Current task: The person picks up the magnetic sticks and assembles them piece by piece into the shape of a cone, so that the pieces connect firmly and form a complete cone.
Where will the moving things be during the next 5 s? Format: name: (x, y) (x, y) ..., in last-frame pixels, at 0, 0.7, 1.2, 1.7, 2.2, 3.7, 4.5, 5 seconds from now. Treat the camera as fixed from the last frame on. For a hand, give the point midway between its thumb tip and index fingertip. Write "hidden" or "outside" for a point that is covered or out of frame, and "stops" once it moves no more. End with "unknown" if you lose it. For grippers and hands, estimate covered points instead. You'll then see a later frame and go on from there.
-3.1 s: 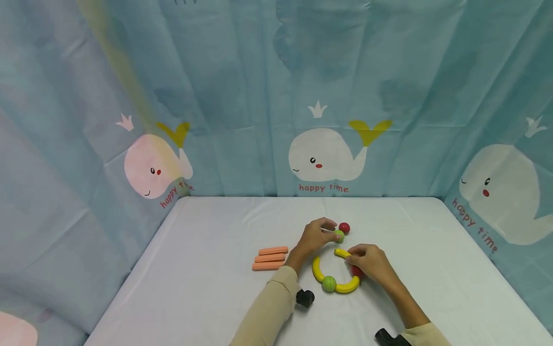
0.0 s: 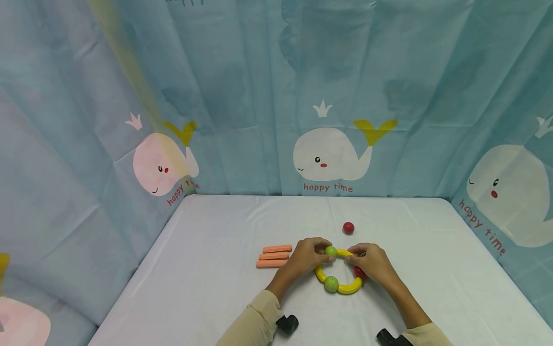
green magnetic ball: (331, 252) (330, 254) (330, 254) (332, 252) (332, 250) (332, 250) (341, 255) (351, 258)
left hand: (329, 254) (316, 263) (316, 267) (320, 261) (319, 260) (259, 269) (264, 258) (264, 241)
right hand: (344, 259) (344, 259) (343, 260) (344, 259) (344, 259) (327, 253) (335, 257) (346, 259)

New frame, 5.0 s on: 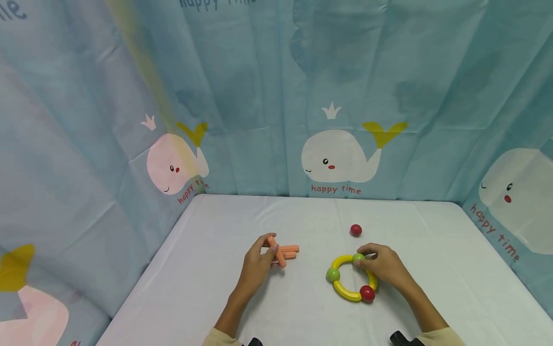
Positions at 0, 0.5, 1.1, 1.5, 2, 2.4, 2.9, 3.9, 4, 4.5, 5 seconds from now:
green magnetic ball: (359, 259) (365, 260) (369, 266) (368, 269) (366, 270) (366, 270) (367, 268) (381, 270) (381, 272) (373, 277) (362, 279)
yellow magnetic ring with balls: (354, 278) (352, 272) (351, 270) (349, 270) (347, 271) (347, 271) (347, 270) (361, 266) (360, 266) (356, 266) (351, 264)
orange magnetic stick: (277, 252) (286, 247) (296, 239) (314, 235) (334, 237) (339, 238) (337, 238) (358, 232) stops
orange magnetic stick: (288, 256) (288, 256) (288, 256) (288, 256) (288, 256) (288, 256) (288, 256) (281, 254) (281, 255) (281, 257) (286, 243)
left hand: (272, 241) (282, 241) (298, 240) (315, 240) (332, 239) (336, 240) (328, 243) (274, 261) (273, 262) (273, 262) (282, 249)
right hand: (353, 261) (359, 261) (366, 266) (363, 269) (361, 272) (361, 271) (360, 269) (377, 268) (376, 270) (367, 278) (359, 281)

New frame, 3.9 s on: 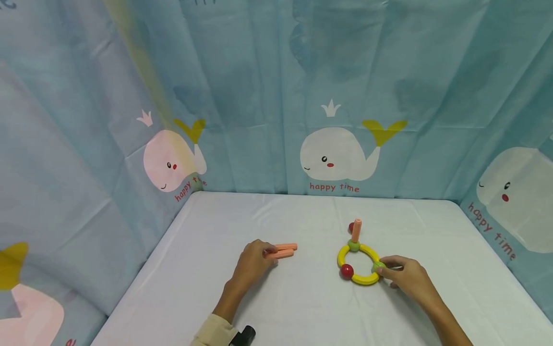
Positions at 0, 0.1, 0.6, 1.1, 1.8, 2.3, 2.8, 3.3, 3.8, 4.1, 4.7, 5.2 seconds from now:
green magnetic ball: (379, 268) (379, 270) (371, 275) (361, 277) (352, 280) (348, 280) (347, 279) (348, 280) (347, 280) (349, 279) (336, 282) (324, 271)
yellow magnetic ring with balls: (359, 264) (359, 264) (354, 265) (349, 263) (344, 263) (342, 263) (341, 263) (341, 262) (342, 262) (343, 262) (342, 266) (340, 267)
orange magnetic stick: (356, 231) (357, 231) (358, 233) (358, 234) (357, 236) (357, 237) (357, 237) (357, 237) (357, 237) (357, 236) (364, 249) (363, 264)
orange magnetic stick: (280, 254) (280, 255) (280, 256) (286, 242) (307, 240) (321, 239) (328, 240) (327, 240) (327, 240) (327, 239) (332, 237) (345, 236)
left hand: (272, 260) (271, 260) (271, 260) (280, 247) (305, 244) (319, 241) (323, 243) (322, 247) (320, 256) (321, 256) (323, 251) (334, 247)
right hand: (375, 267) (374, 268) (365, 276) (357, 280) (348, 283) (345, 283) (345, 283) (351, 266) (350, 253) (349, 253) (354, 263) (355, 280)

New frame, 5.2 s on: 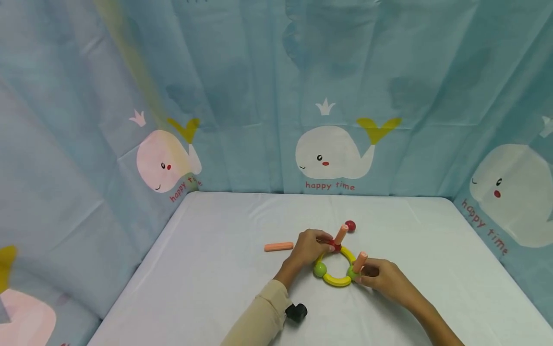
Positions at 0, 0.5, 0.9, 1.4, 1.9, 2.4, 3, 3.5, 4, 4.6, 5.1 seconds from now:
orange magnetic stick: (279, 247) (279, 247) (279, 247) (279, 247) (279, 247) (278, 247) (279, 246) (282, 240) (295, 240) (313, 244) (319, 245)
left hand: (330, 245) (338, 247) (336, 245) (305, 239) (278, 241) (274, 247) (275, 249) (276, 244) (292, 244) (311, 246) (317, 248)

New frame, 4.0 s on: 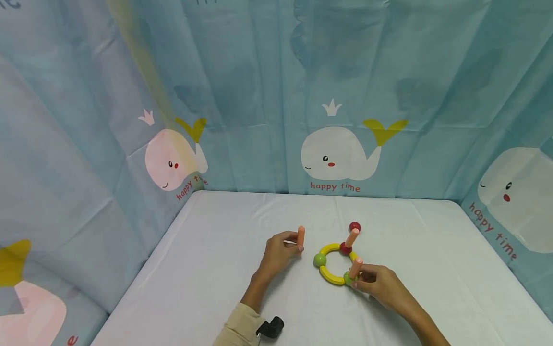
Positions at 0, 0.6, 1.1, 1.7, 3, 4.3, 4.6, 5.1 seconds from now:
orange magnetic stick: (301, 239) (318, 244) (325, 245) stops
left hand: (297, 244) (316, 246) (322, 249) (320, 251) (321, 252) (323, 246) stops
right hand: (347, 284) (348, 284) (347, 283) (348, 284) (355, 229) (354, 236) (358, 233) (359, 225)

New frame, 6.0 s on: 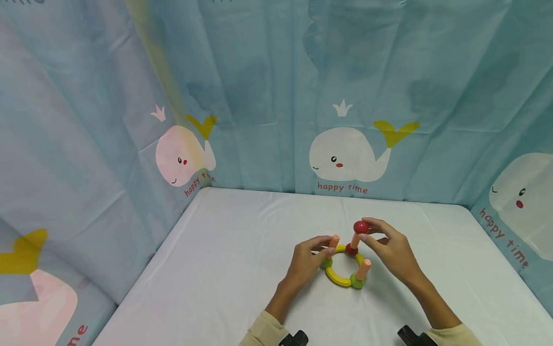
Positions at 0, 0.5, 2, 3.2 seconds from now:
orange magnetic stick: (364, 270) (364, 270) (363, 271) (358, 257)
red magnetic ball: (360, 227) (351, 229) (346, 232) (346, 232)
right hand: (357, 229) (349, 232) (355, 281) (351, 262)

